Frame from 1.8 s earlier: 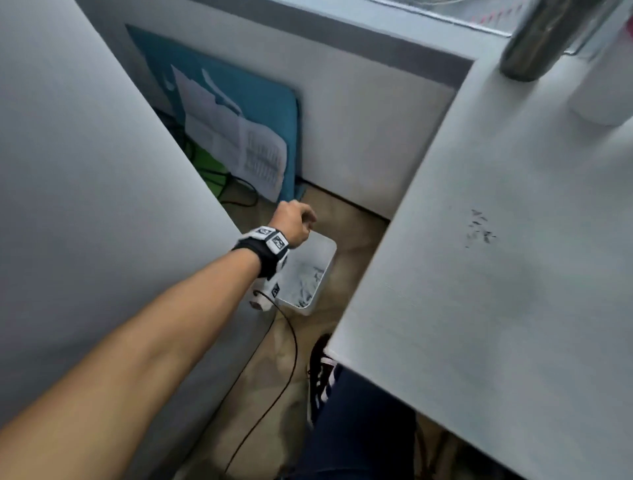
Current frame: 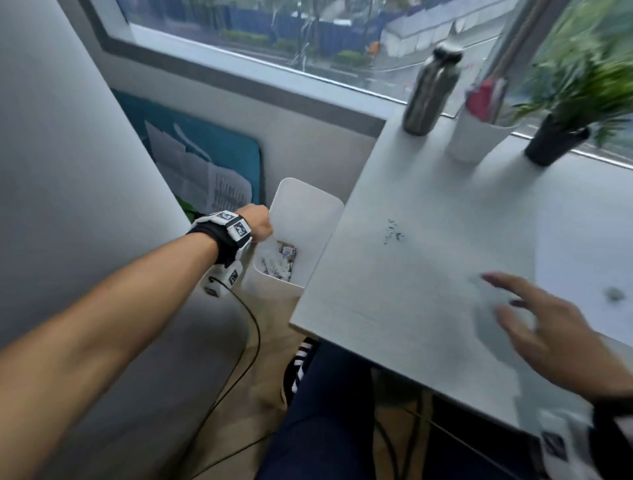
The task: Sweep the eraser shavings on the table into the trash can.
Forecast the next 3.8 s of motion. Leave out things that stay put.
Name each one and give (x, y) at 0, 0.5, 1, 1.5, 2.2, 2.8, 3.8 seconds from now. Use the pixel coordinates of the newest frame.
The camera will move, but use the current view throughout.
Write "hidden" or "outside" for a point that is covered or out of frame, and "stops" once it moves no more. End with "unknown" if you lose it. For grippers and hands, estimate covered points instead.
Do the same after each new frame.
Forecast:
white plastic trash can: hidden (300, 250) (294, 242) (291, 241) (291, 262) (274, 281) (272, 286)
dark eraser shavings: (394, 233) (394, 233) (354, 225) hidden hidden hidden hidden

